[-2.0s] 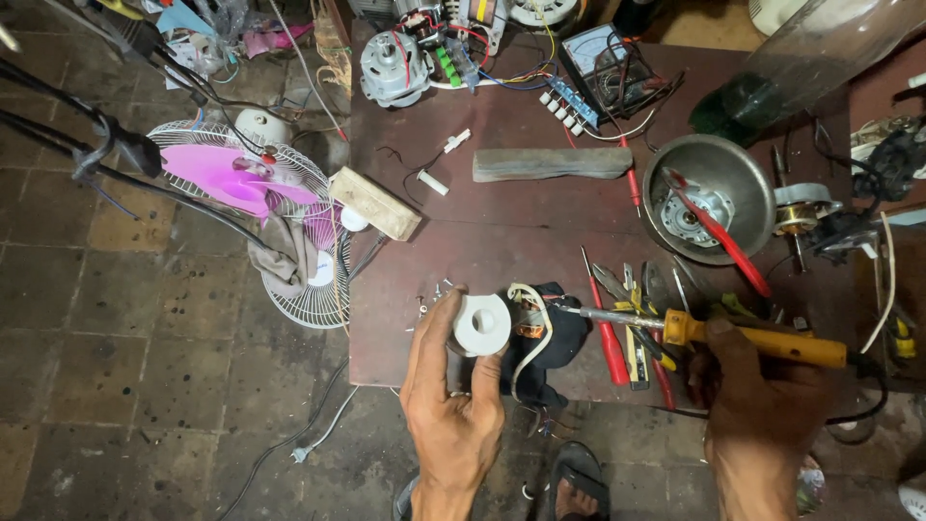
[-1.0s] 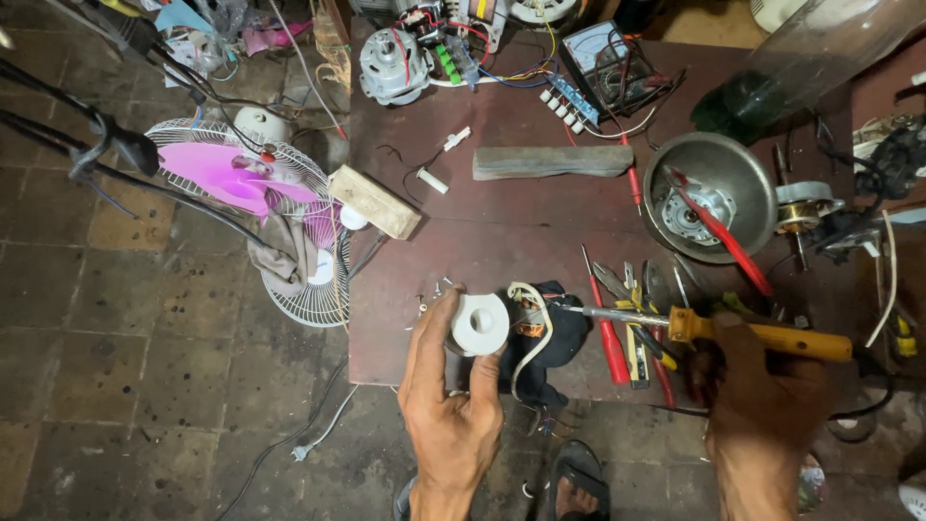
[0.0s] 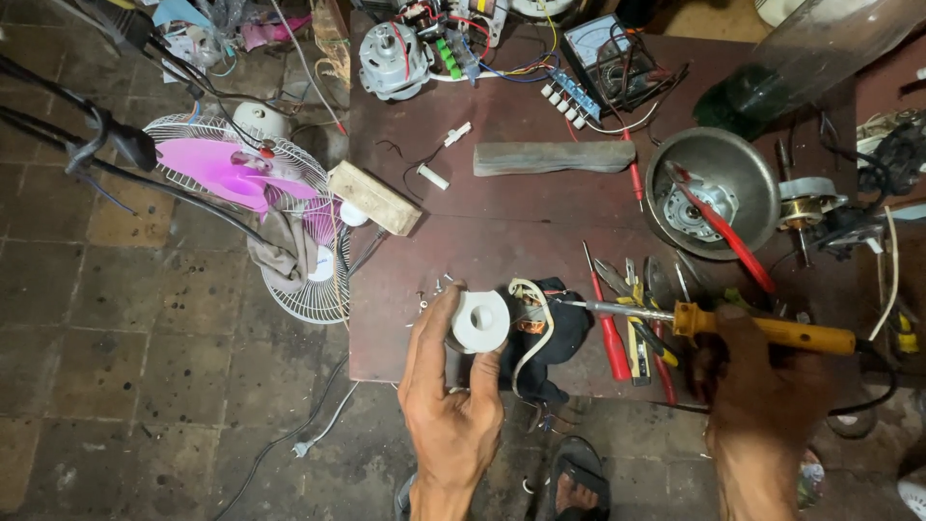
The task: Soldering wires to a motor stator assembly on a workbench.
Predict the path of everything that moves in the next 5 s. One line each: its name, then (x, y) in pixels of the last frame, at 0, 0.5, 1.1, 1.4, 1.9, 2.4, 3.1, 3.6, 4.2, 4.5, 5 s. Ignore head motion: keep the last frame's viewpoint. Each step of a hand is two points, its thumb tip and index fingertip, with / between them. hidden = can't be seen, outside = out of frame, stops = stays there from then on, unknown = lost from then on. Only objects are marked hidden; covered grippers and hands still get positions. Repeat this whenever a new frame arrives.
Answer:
white solder wire spool: (480, 321) (477, 321) (469, 322) (471, 321) (460, 323) (501, 330) (503, 326) (510, 335) stops
yellow-handled soldering iron: (712, 323) (713, 325) (740, 328) (717, 324) (726, 336) (726, 347) (744, 343) (782, 334) (707, 386) stops
left hand: (485, 344)/(452, 293) (484, 341)/(449, 294) (483, 340)/(437, 297) (485, 337)/(440, 297) (477, 340)/(424, 301) (513, 345)/(468, 301) (515, 342)/(474, 298) (519, 353)/(478, 306) (526, 349)/(480, 316) stops
right hand: (727, 307)/(731, 337) (729, 309)/(733, 329) (752, 314)/(784, 291) (729, 311)/(712, 359) (737, 325)/(760, 334) (735, 332)/(741, 361) (761, 336)/(809, 292) (786, 356)/(792, 330) (734, 382)/(709, 390) (713, 373)/(704, 378) (727, 379)/(710, 385)

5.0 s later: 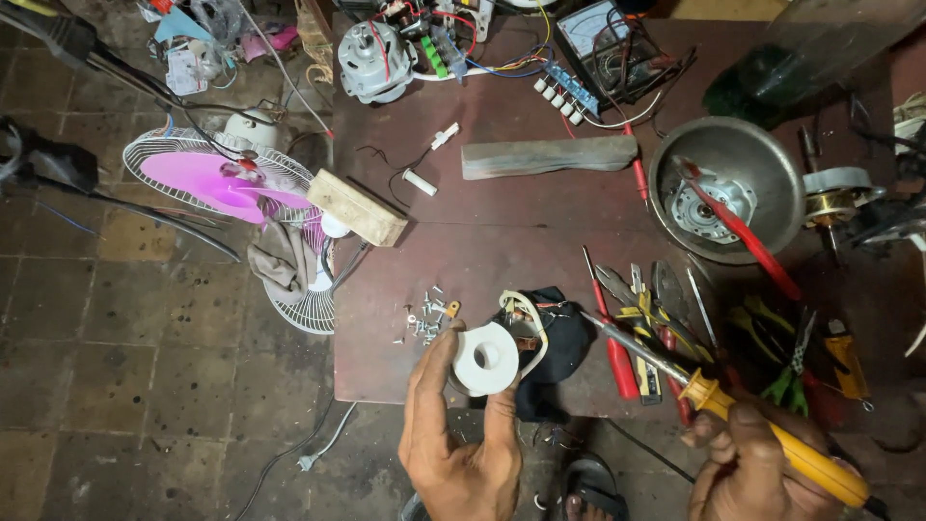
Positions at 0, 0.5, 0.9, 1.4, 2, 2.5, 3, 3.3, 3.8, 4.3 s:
white solder wire spool: (486, 359) (488, 363) (466, 347) (477, 325) (484, 320) (487, 320) (496, 316) stops
yellow-handled soldering iron: (721, 404) (724, 397) (711, 394) (704, 385) (700, 383) (696, 372) (700, 380) stops
left hand: (504, 369)/(447, 336) (505, 373)/(460, 337) (485, 356)/(429, 320) (477, 343)/(448, 297) (483, 344)/(452, 289) (486, 343)/(455, 288) (485, 339)/(473, 278) stops
right hand: (745, 402)/(726, 408) (750, 404)/(746, 407) (735, 399)/(726, 403) (731, 392)/(722, 402) (722, 380)/(710, 392) (730, 364)/(727, 409) (732, 374)/(711, 394) (725, 376)/(707, 388) (724, 377)/(699, 393) (718, 375)/(694, 394)

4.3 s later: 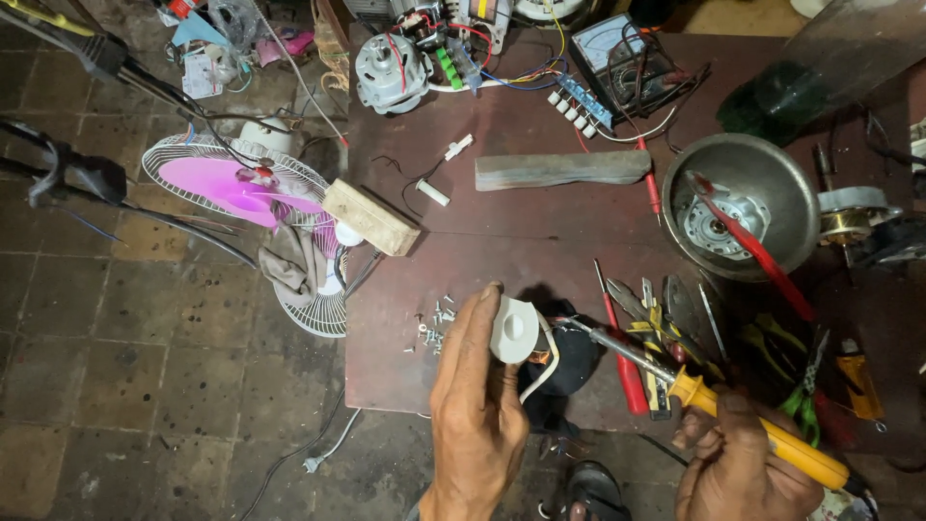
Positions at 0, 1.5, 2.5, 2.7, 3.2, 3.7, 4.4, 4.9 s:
white solder wire spool: (514, 329) (516, 330) (467, 325) (448, 322) (419, 323) stops
left hand: (495, 359)/(489, 295) (490, 369)/(490, 293) (472, 349)/(431, 296) (454, 345)/(414, 292) (431, 339)/(381, 298) (434, 338)/(384, 298) stops
right hand: (730, 394)/(706, 413) (732, 398)/(711, 409) (718, 408)/(701, 445) (719, 406)/(707, 431) (717, 409)/(711, 417) (717, 409)/(716, 407) (722, 413)/(719, 418) (728, 407)/(740, 427)

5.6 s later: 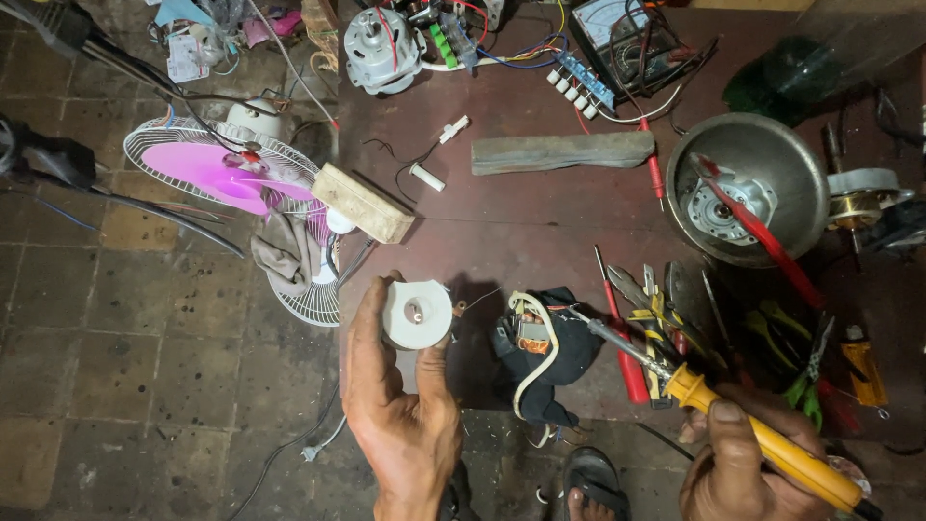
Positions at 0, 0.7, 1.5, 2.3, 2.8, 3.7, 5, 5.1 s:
yellow-handled soldering iron: (710, 402) (714, 402) (716, 403) (721, 393) (713, 389) (712, 392) (722, 376) (722, 375)
left hand: (432, 330)/(377, 287) (429, 332)/(375, 287) (429, 332)/(372, 290) (422, 333)/(365, 289) (420, 335)/(361, 291) (420, 335)/(362, 293) (417, 337)/(356, 294) (415, 337)/(354, 296)
right hand: (726, 392)/(719, 415) (727, 396)/(721, 406) (725, 416)/(735, 399) (733, 411)/(740, 393) (727, 400)/(729, 395) (723, 412)/(720, 385) (746, 364)/(763, 363) (744, 365)/(754, 381)

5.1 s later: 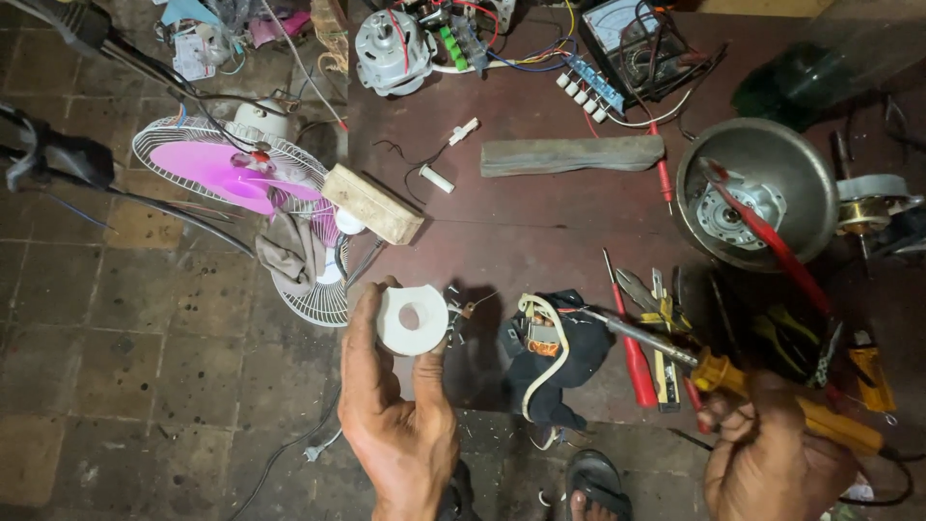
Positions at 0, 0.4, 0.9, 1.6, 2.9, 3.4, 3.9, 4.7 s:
right hand: (753, 369)/(764, 385) (765, 365)/(749, 403) (761, 369)/(755, 414) (760, 372)/(759, 384) (755, 382)/(750, 389) (746, 369)/(756, 384) (752, 366)/(760, 381) (755, 374)/(769, 407)

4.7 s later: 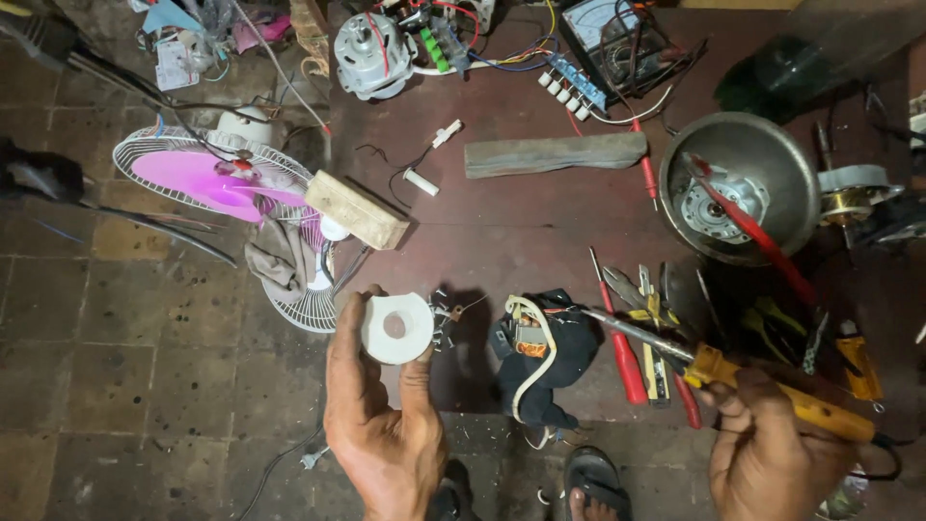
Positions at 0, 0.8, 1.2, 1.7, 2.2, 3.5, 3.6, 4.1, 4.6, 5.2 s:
white solder wire spool: (396, 329) (398, 329) (397, 330) (427, 328) (433, 328) (498, 321) (498, 321) (505, 323) stops
yellow-handled soldering iron: (726, 373) (709, 371) (734, 374) (752, 375) (762, 385) (721, 377) (719, 377) (718, 391) (713, 400) (706, 397)
left hand: (415, 344)/(351, 305) (420, 342)/(352, 302) (421, 342)/(352, 302) (444, 347)/(383, 301) (449, 348)/(391, 298) (498, 346)/(469, 292) (494, 347)/(467, 292) (502, 348)/(477, 290) stops
right hand: (742, 369)/(756, 402) (729, 373)/(739, 376) (753, 376)/(774, 395) (785, 397)/(799, 364) (791, 413)/(824, 349) (757, 367)/(757, 407) (751, 366)/(761, 401) (749, 367)/(734, 391) (755, 393)/(742, 408) (739, 397)/(722, 401)

